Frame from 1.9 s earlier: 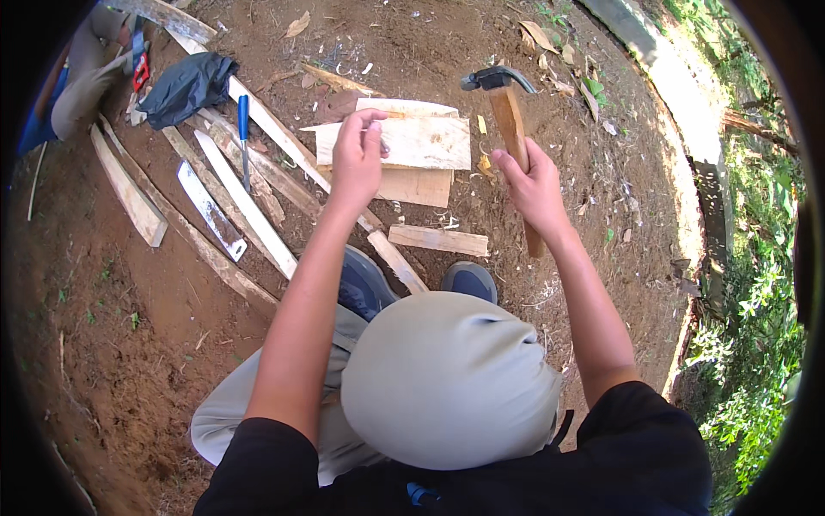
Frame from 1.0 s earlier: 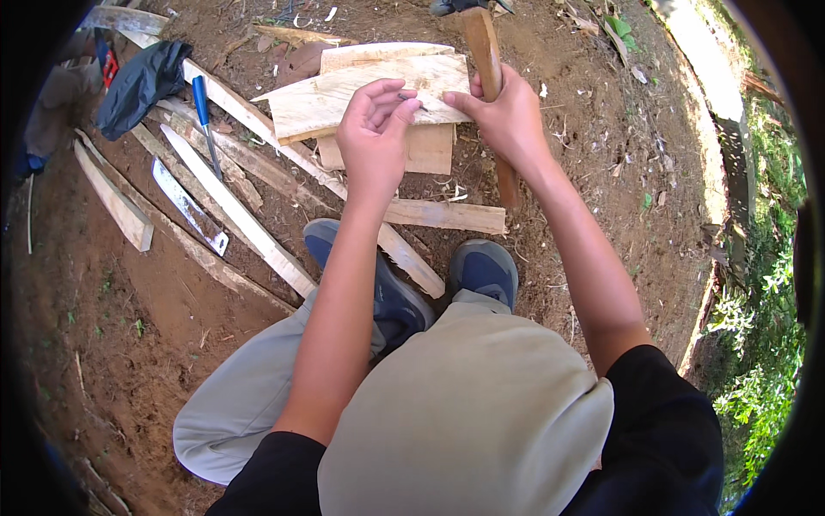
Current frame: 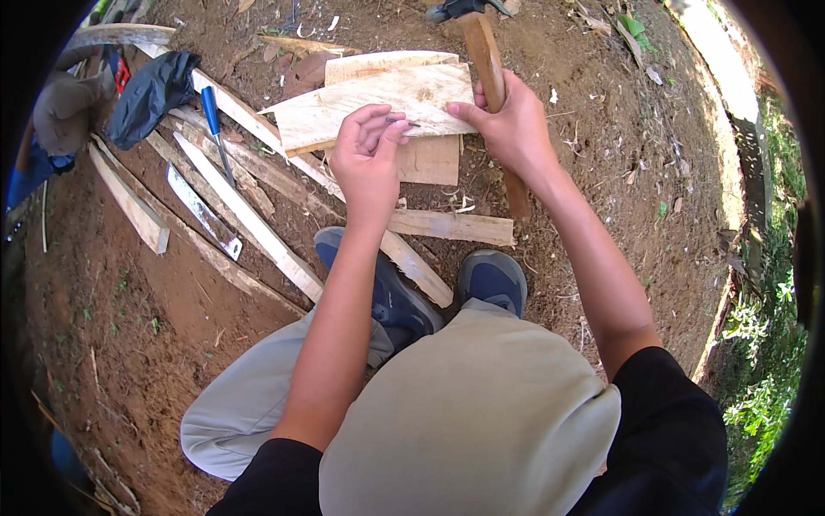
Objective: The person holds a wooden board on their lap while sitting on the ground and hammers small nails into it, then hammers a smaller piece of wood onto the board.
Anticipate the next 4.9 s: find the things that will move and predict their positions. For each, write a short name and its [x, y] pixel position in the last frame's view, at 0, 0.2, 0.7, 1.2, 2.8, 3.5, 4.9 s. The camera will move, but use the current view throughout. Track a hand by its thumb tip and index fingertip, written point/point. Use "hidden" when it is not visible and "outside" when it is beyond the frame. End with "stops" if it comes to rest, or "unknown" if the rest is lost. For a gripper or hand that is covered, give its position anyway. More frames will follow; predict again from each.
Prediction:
claw hammer with wooden handle: [491, 80] [490, 80] [491, 79] [490, 78] [490, 159] [522, 157] [491, 79]
small nail: [409, 123] [418, 121] [428, 122] [438, 119] hidden [441, 108] hidden
left hand: [401, 123]/[388, 107] [410, 121]/[397, 103] [419, 121]/[411, 106] [426, 123]/[428, 113] [428, 117]/[428, 114] [444, 117]/[441, 112] [342, 141]/[325, 137]
right hand: [452, 106]/[481, 99] [452, 107]/[481, 98] [452, 107]/[482, 97] [451, 106]/[482, 95] [503, 185]/[528, 182] [509, 190]/[533, 185] [447, 97]/[482, 90]

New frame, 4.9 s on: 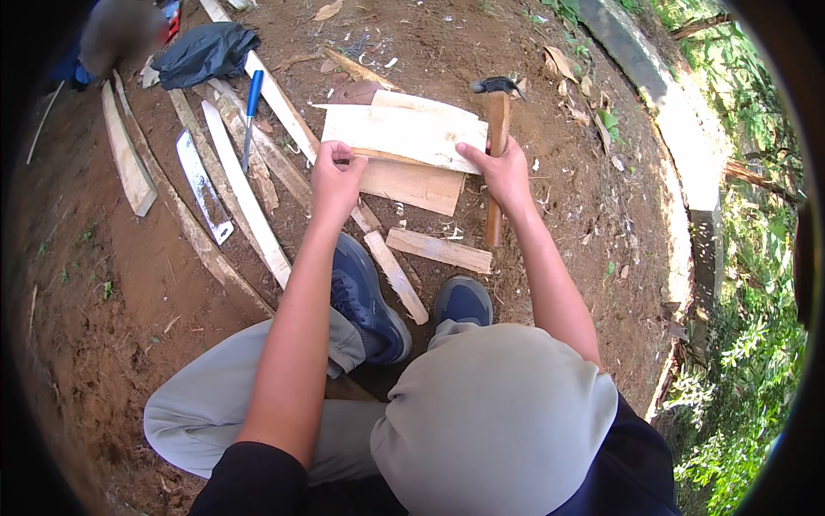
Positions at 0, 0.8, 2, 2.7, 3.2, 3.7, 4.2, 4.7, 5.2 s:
claw hammer with wooden handle: [498, 142] [500, 147] [481, 158] [491, 149] [476, 180] [374, 81] [349, 102] [370, 73] [531, 94]
wide pale wooden board: [405, 137] [406, 135] [317, 149] [333, 121] [329, 125] [321, 122] [305, 115] [320, 100] [441, 76]
small nail: hidden hidden [343, 165] [359, 114] [361, 114] [366, 112] hidden hidden hidden
square plywood piece: [406, 183] [408, 184] [314, 200] [324, 192] [324, 192] [332, 188] [318, 183] [239, 195] [238, 192]
short wood strip: hidden hidden [423, 182] [430, 171] [430, 206] [419, 184] stops
thick short wood strip: [425, 106] [425, 106] hidden [342, 143] [339, 143] [318, 139] [318, 139] [318, 139] [332, 131]
left hand: [367, 159]/[352, 152] [369, 175]/[346, 159] [271, 191]/[269, 184] [323, 155]/[328, 97] [323, 161]/[318, 110] [304, 198]/[269, 190] [281, 184]/[267, 195] [183, 200]/[167, 194] [332, 152]/[335, 122]
right hand: [463, 147]/[487, 150] [463, 154]/[483, 150] [459, 194]/[473, 169] [466, 187]/[484, 156] [467, 214]/[474, 187] [368, 143]/[387, 99] [376, 128]/[378, 106] [388, 94]/[392, 77] [514, 113]/[526, 98]

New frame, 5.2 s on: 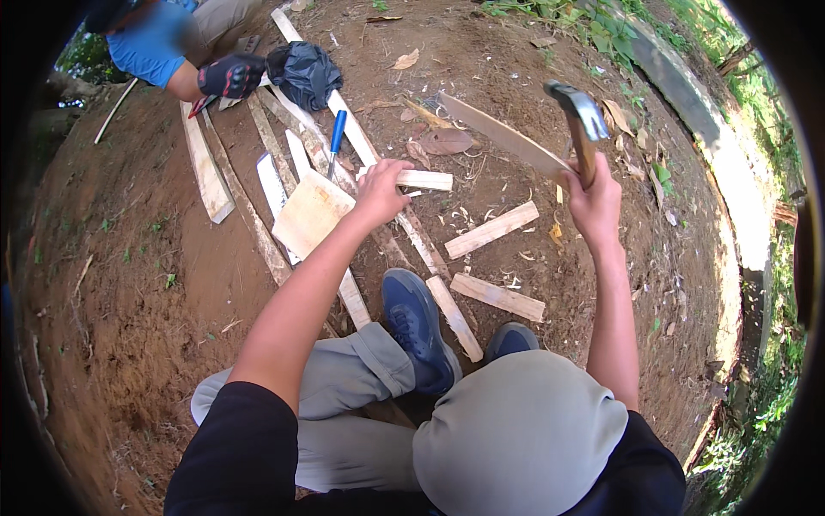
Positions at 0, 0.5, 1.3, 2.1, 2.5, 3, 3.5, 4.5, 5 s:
claw hammer with wooden handle: [584, 152] [657, 227] [634, 217] [636, 219] [631, 222] [629, 222] [585, 220] [540, 248] [554, 205]
wide pale wooden board: [505, 135] [584, 176] [555, 171] [546, 165] [543, 165] [539, 168] [499, 174] [471, 203] [474, 206]
thick short wood strip: [407, 178] [436, 175] [471, 185] [489, 198] [483, 189] [488, 184] stops
left hand: [405, 196]/[409, 168] [436, 191]/[434, 166] [477, 257]/[483, 229] [461, 207]/[468, 186] [465, 212]/[462, 182] [478, 256]/[490, 231] [431, 201]/[432, 195] [418, 200]/[406, 191] [405, 197]/[414, 198]
right hand: [569, 170]/[580, 156] [629, 230]/[641, 222] [604, 224]/[618, 215] [601, 222]/[614, 223] [599, 223]/[609, 220] [596, 222]/[607, 221] [567, 226]/[571, 210] [548, 243]/[551, 240] [541, 222]/[551, 217]

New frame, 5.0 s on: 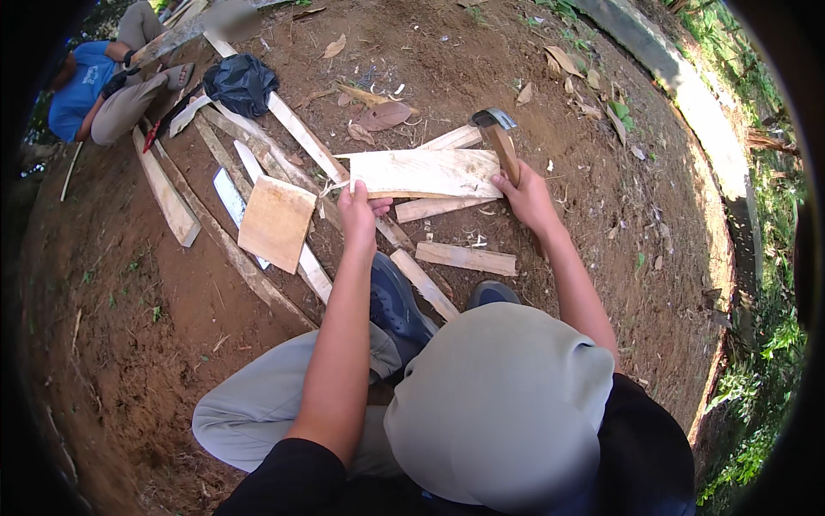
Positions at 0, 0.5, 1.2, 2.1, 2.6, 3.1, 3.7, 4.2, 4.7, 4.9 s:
claw hammer with wooden handle: [507, 157] [520, 144] [574, 164] [551, 174] [605, 175] [572, 171] [553, 173] [520, 167] stops
wide pale wooden board: [425, 174] [420, 162] [464, 149] [437, 150] [506, 107] [460, 132] [443, 159] [433, 184] stops
small nail: hidden hidden [511, 169] [502, 173] [565, 149] [522, 161] [498, 178] [463, 193] stops
short wood strip: [441, 206] [441, 206] [452, 202] [464, 208] stops
thick short wood strip: [443, 143] hidden hidden hidden [440, 160] [430, 167] hidden hidden hidden hidden
left hand: [356, 180]/[365, 179] [356, 199]/[361, 192] [424, 222]/[418, 202] [398, 197]/[387, 177] [416, 183]/[412, 160] [411, 183]/[413, 162] [350, 190]/[344, 164] [423, 194]/[399, 151] [445, 221]/[430, 151] [444, 221]/[429, 151]
right hand: [495, 176]/[507, 169] [491, 151]/[505, 144] [542, 160]/[557, 155] [526, 164]/[535, 160] [588, 151]/[599, 157] [547, 157]/[557, 153] [529, 165]/[539, 160] [489, 174]/[502, 163] [489, 175]/[496, 171] [488, 171]/[494, 169]

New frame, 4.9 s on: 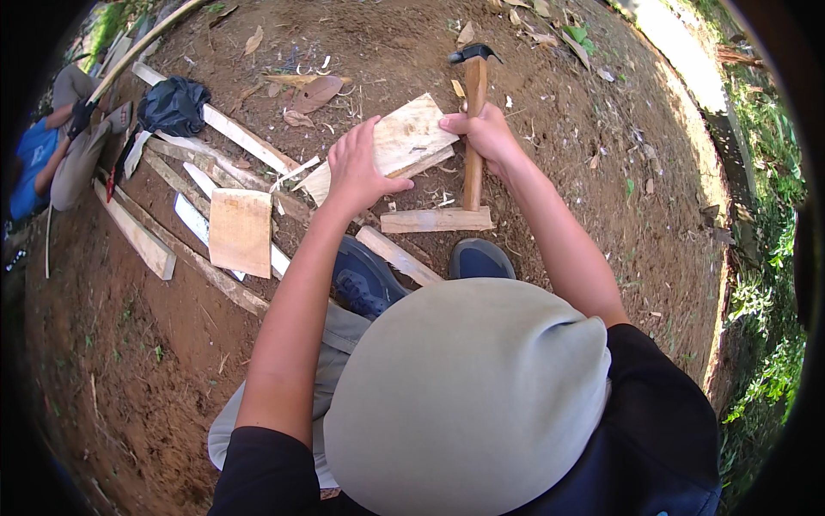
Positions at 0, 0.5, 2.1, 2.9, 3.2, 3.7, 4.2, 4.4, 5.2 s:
claw hammer with wooden handle: [474, 116] [476, 125] [472, 122] [513, 131] [480, 165] [465, 169] [506, 142] [503, 135] [471, 106]
left hand: [406, 185]/[373, 116] [411, 174]/[374, 113] [393, 177]/[379, 113] [401, 175]/[380, 113] [411, 169]/[386, 108] [411, 166]/[389, 108] [407, 170]/[386, 114] [406, 170]/[387, 114] [412, 167]/[379, 114]
right hand: [441, 122]/[448, 119] [438, 131]/[450, 131] [447, 147]/[454, 111] [487, 147]/[502, 136] [487, 190]/[489, 165] [487, 192]/[487, 164] [511, 174]/[514, 153] [481, 174]/[497, 150] [447, 146]/[457, 106]

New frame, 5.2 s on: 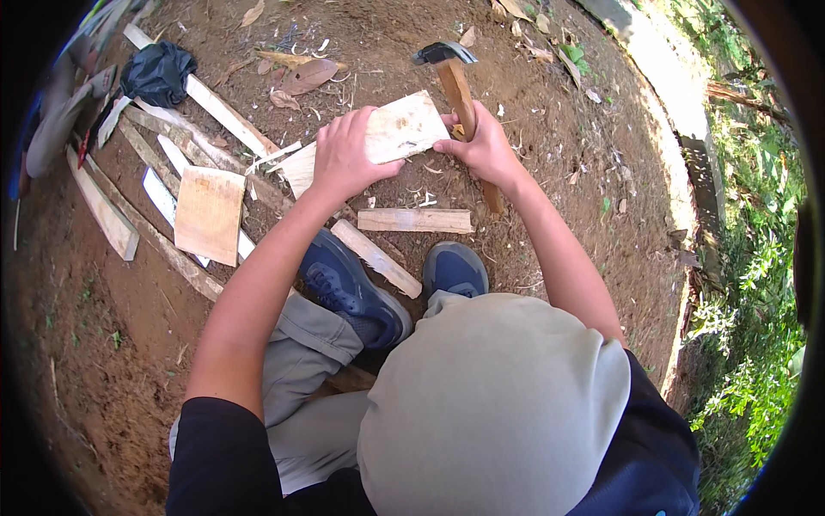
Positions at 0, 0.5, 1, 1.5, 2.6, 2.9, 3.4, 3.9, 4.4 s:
claw hammer with wooden handle: [464, 110] [460, 115] [470, 105] [486, 167] [454, 114] [441, 114] [464, 111] [461, 103] [463, 104]
left hand: [395, 164]/[369, 106] [395, 156]/[366, 103] [356, 142]/[356, 99] [366, 156]/[361, 110] [399, 170]/[398, 89] [401, 160]/[395, 89] [313, 122]/[322, 49] [142, 91]/[150, 58] [379, 116]/[400, 92]
right hand: [434, 146]/[450, 108] [433, 145]/[449, 117] [445, 125]/[462, 107] [486, 190]/[496, 189] [431, 153]/[453, 130] [425, 150]/[447, 127] [429, 134]/[456, 115] stops

